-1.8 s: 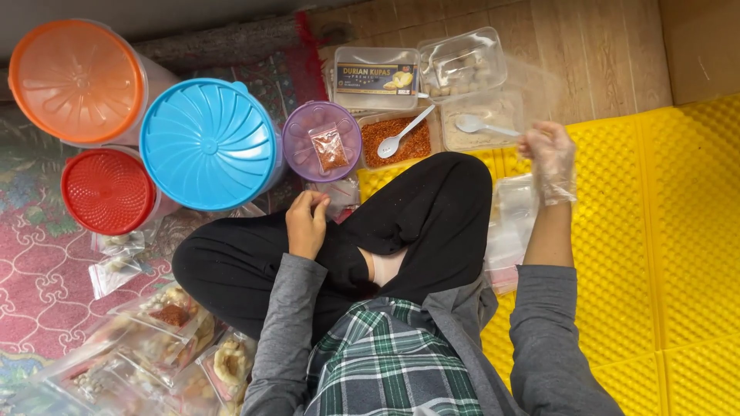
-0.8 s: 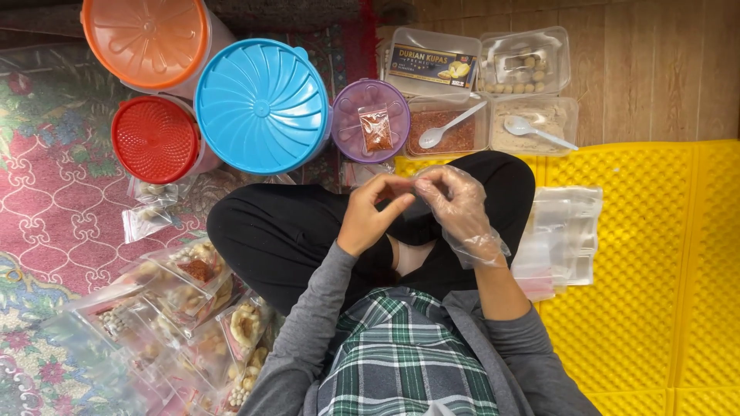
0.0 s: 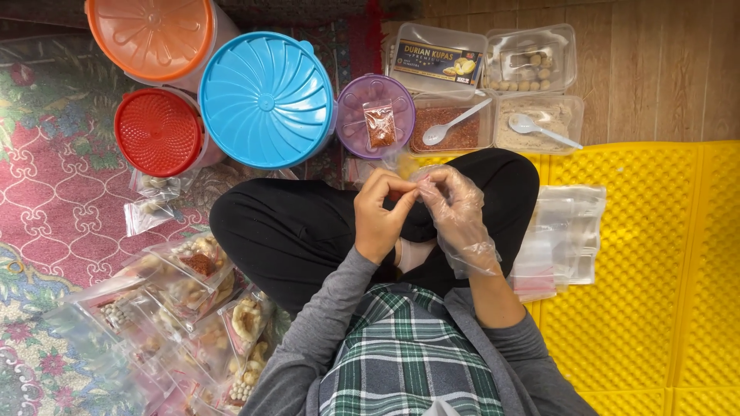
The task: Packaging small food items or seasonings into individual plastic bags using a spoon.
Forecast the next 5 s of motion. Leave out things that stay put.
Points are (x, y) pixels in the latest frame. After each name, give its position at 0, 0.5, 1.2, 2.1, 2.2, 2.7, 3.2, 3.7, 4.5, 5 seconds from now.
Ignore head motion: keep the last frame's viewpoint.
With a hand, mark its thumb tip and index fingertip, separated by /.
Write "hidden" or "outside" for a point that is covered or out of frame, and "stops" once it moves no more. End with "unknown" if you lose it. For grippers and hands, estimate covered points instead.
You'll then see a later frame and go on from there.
small clear zip bag: (409, 171) (416, 180) (404, 169) (419, 182) (423, 182) (449, 176) (455, 173) (440, 187) (358, 253) (379, 268)
left hand: (419, 188)/(416, 185) (411, 188)/(412, 190) (416, 187)/(417, 192) (433, 198)/(431, 167) (434, 197)/(433, 171) (331, 165)/(330, 156) (338, 179)/(339, 178) (337, 181)/(336, 187) (364, 274)/(338, 223) (408, 291)/(374, 240)
right hand: (420, 180)/(420, 184) (414, 193)/(417, 205) (416, 176)/(413, 173) (419, 183)/(418, 180) (417, 187)/(422, 183) (442, 169)/(444, 164) (453, 179)/(451, 176) (437, 195)/(434, 191) (369, 268)/(377, 263) (380, 296)/(383, 276)

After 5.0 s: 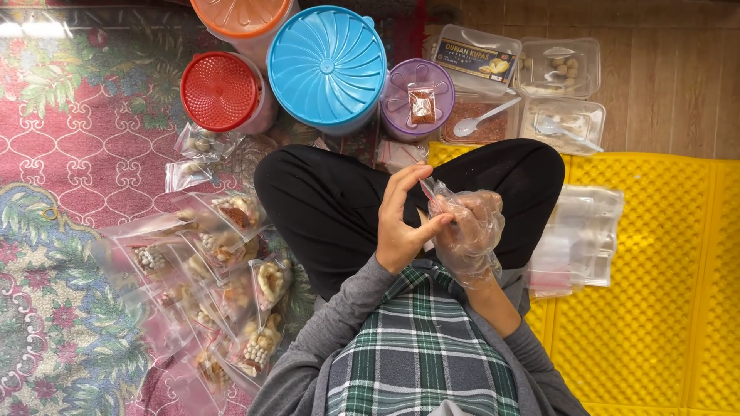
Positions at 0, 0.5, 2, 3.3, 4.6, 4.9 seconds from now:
small clear zip bag: (430, 193) (421, 196) (452, 179) (472, 137) (444, 143) (442, 146)
left hand: (455, 215)/(428, 167) (445, 205)/(423, 170) (460, 189)/(458, 165) (486, 148)/(477, 125) (442, 142)/(444, 138) (439, 142)/(441, 139)
right hand: (434, 208)/(435, 197) (463, 201)/(461, 179) (459, 176)/(453, 157) (573, 113)/(579, 112) (582, 128)/(590, 120) (574, 120)/(581, 119)

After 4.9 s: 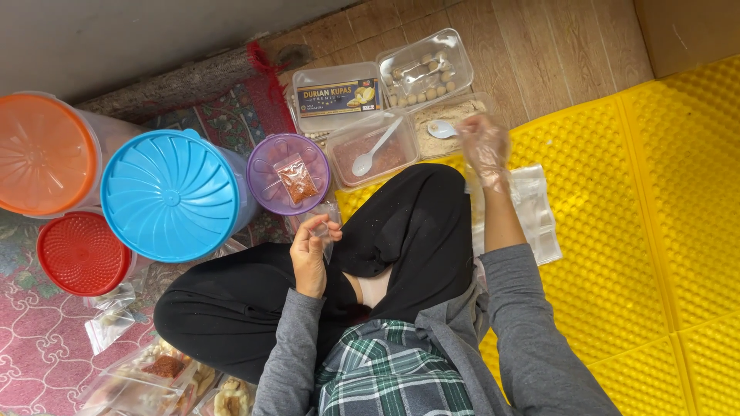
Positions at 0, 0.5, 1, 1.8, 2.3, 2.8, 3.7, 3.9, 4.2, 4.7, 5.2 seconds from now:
small clear zip bag: (324, 229) (351, 221) (348, 211) (412, 137) (431, 134) (432, 134) (399, 133) (394, 137) (394, 137) (425, 141) (428, 140)
white plastic spoon: (454, 129) (456, 130) (486, 122) (496, 123) (486, 120) (483, 119) (487, 124) (463, 132) (473, 132) (493, 126) (485, 126)
left hand: (314, 235)/(324, 215) (347, 211)/(358, 196) (351, 213)/(349, 189) (429, 148)/(419, 120) (448, 142)/(438, 111) (452, 140)/(441, 111) (416, 135)/(399, 104) (411, 137)/(394, 109) (412, 138)/(399, 111) (440, 150)/(433, 120) (442, 150)/(434, 120)
right hand: (456, 125)/(463, 122) (481, 127)/(489, 125) (503, 106)/(495, 110) (527, 119)/(517, 118) (524, 109)/(510, 110) (502, 107)/(489, 110) (512, 120)/(502, 116) (481, 126)/(472, 124) (500, 129)/(490, 125) (530, 119)/(516, 118) (520, 117)/(506, 118)

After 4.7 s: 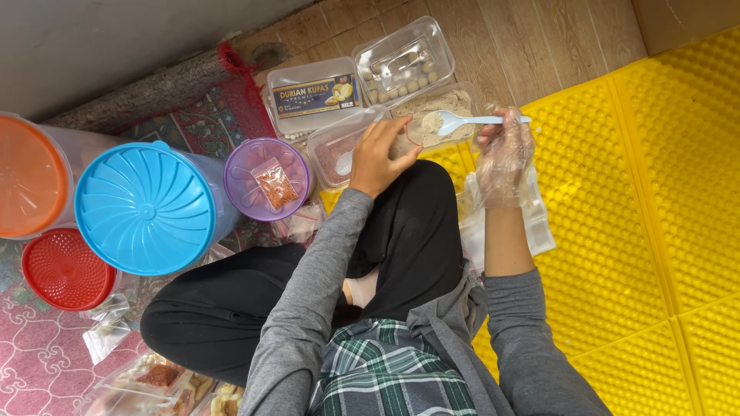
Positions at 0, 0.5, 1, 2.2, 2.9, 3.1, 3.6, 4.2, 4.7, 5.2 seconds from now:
small clear zip bag: (404, 139) (407, 138) (398, 139) (380, 144) (403, 141) (401, 141) (370, 144) (384, 179) (376, 203) (377, 220)
white plastic spoon: (473, 120) (462, 122) (422, 148) (465, 127) (454, 128) (424, 143) (468, 116) (437, 133) stops
left hand: (421, 147)/(410, 117) (422, 147)/(411, 117) (419, 142)/(405, 112) (402, 145)/(388, 116) (420, 150)/(409, 118) (421, 147)/(407, 115) (388, 143)/(372, 117) (400, 187)/(397, 164) (382, 208)/(402, 194) (382, 228)/(410, 213)
right hand: (512, 110)/(498, 110) (499, 110)/(485, 112) (414, 147)/(413, 147) (503, 120)/(490, 119) (493, 109)/(476, 114) (429, 141)/(426, 141) (506, 109)/(494, 103) (416, 181)/(429, 193) (402, 205)/(426, 224) (376, 222)/(382, 222)

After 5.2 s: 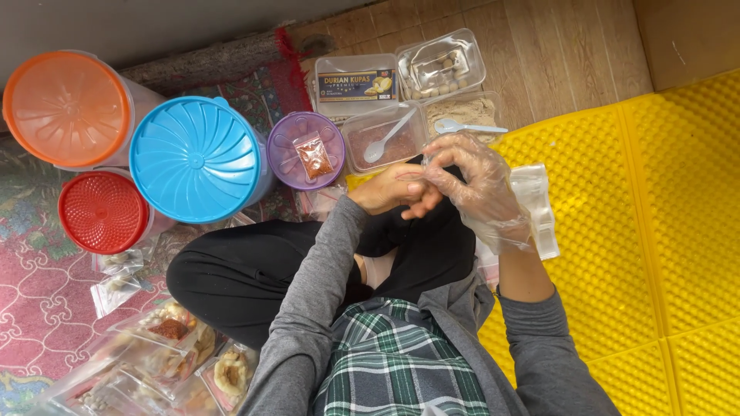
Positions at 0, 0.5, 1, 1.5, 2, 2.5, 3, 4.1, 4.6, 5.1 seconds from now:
clear plastic container lid: (385, 135) (385, 135) (385, 135) (385, 135) (385, 135) (380, 136) (387, 135) (453, 119) (492, 123) (459, 125)
small clear zip bag: (421, 177) (387, 209) (351, 251) (328, 254) (306, 172) (297, 159) (300, 159) (299, 168) stops
left hand: (422, 188)/(445, 181) (382, 203)/(385, 202) (341, 244)/(343, 241) (307, 247)/(313, 249) (279, 206)/(273, 195) (339, 188)/(308, 156) (339, 187)/(311, 155) (337, 204)/(329, 184) (307, 220)/(303, 205) (282, 219)/(284, 208)
right hand: (426, 171)/(430, 173) (386, 205)/(391, 212) (333, 253)/(341, 261) (314, 257)/(320, 263) (296, 159)/(300, 159) (404, 112)/(403, 105) (422, 119)/(425, 114) (487, 102)/(483, 103) (525, 114)/(528, 113) (511, 98)/(516, 92)

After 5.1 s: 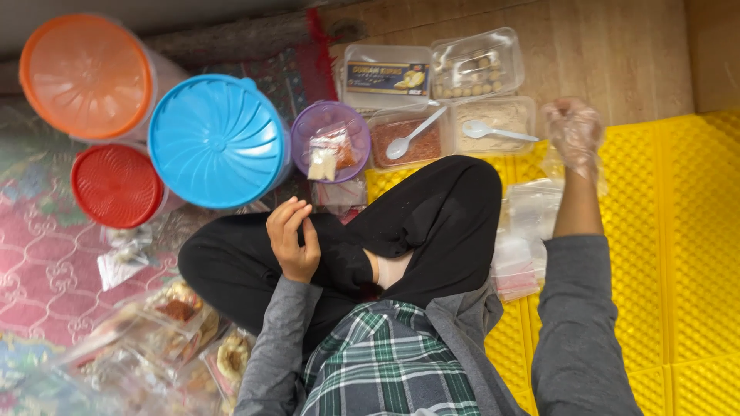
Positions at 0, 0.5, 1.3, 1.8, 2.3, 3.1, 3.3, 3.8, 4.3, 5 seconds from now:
small clear zip bag: hidden (345, 200) (300, 288) (307, 324) (311, 306) (354, 293) (352, 276) (355, 236) (369, 222) (365, 187)
left hand: (305, 216)/(309, 205) (346, 208)/(325, 188) (300, 287)/(293, 276) (306, 315)/(309, 305) (312, 305)/(308, 300) (353, 297)/(355, 299) (342, 276)/(342, 280) (356, 247)/(358, 251) (380, 230)/(378, 208) (379, 204)/(371, 180)
right hand: (550, 107)/(555, 101) (421, 185)/(421, 174) (302, 295)/(302, 279) (304, 325)/(313, 329) (312, 314)/(331, 312) (343, 316)/(352, 326) (349, 287)/(353, 299) (359, 238)/(357, 230) (364, 222)/(359, 219) (368, 191)/(371, 183)

